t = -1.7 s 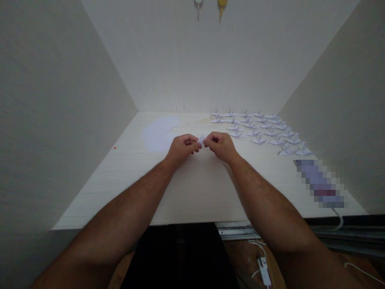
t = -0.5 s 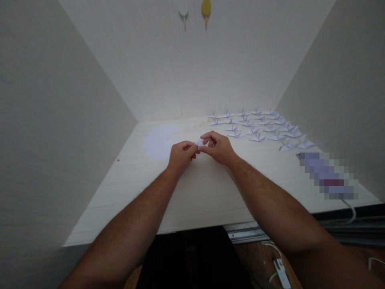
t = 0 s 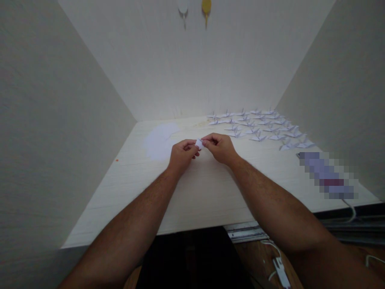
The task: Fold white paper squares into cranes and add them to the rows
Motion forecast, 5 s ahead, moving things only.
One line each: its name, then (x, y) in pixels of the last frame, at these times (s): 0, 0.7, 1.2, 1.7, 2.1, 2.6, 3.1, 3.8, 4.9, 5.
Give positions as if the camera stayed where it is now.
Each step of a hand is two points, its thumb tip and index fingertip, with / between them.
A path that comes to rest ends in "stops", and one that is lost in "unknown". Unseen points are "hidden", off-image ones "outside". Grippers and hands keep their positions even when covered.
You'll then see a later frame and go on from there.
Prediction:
left hand: (200, 147)/(199, 145) (199, 145)/(198, 144) (198, 145)/(195, 143) (200, 146)/(196, 145) (201, 145)/(201, 141) (206, 152)/(202, 140) (204, 151)/(201, 139) (203, 152)/(200, 143) (203, 148)/(202, 142) (203, 149)/(201, 142)

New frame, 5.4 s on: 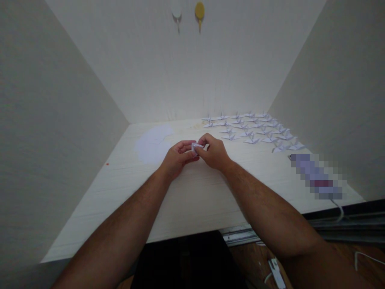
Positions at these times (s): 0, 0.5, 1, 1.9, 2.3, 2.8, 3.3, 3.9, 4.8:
left hand: (197, 153)/(195, 144) (196, 153)/(197, 143) (196, 152)/(193, 143) (193, 152)/(193, 140) (193, 151)/(194, 141) (192, 147)/(194, 141) (195, 149)/(197, 145) (194, 149)/(196, 145) (193, 146)/(194, 146)

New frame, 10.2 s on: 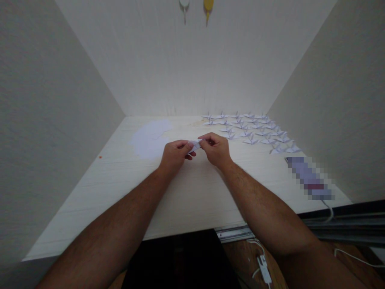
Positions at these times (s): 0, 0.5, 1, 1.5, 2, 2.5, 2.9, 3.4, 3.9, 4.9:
partly folded white paper crane: (195, 146) (195, 143) (195, 143) (195, 145) (194, 145) (193, 145) (190, 143) (191, 145) (186, 145) (192, 145)
left hand: (195, 143)/(195, 147) (197, 143)/(195, 145) (196, 144)/(195, 146) (195, 143)/(195, 146) (194, 143)/(194, 146) (190, 141)/(191, 144) (191, 141)/(189, 142) (193, 146)/(192, 148) (189, 145)/(188, 149) (191, 142)/(188, 146)
right hand: (201, 141)/(199, 140) (192, 144)/(195, 143) (194, 143)/(196, 143) (195, 143)/(197, 143) (196, 141)/(199, 141) (200, 137)/(199, 136) (194, 143)/(196, 141) (194, 143)/(195, 143) (188, 152)/(190, 144) (193, 144)/(193, 142)

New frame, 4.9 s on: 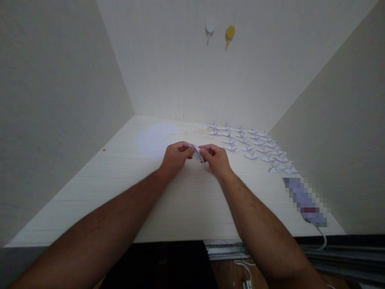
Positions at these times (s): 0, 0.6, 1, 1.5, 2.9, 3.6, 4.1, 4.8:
right hand: (199, 151)/(198, 149) (198, 153)/(199, 149) (198, 154)/(202, 152) (199, 153)/(201, 154) (198, 153)/(200, 156) stops

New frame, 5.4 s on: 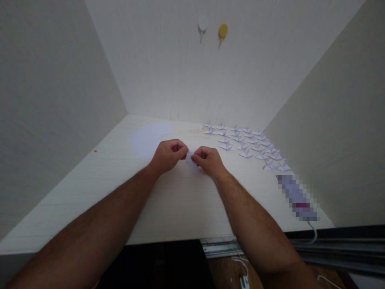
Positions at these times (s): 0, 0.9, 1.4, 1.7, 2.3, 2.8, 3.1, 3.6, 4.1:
left hand: (188, 150)/(187, 153) (193, 153)/(189, 154) (192, 149)/(188, 153) (190, 148)/(188, 152) (190, 145)/(187, 149) (194, 153)/(188, 156) (195, 153)/(189, 155) (192, 152)/(190, 155) (192, 152)/(189, 156)
right hand: (191, 156)/(194, 159) (190, 155)/(194, 160) (190, 156)/(193, 160) (189, 157)/(193, 160) (190, 155)/(194, 159) (194, 151)/(196, 157) stops

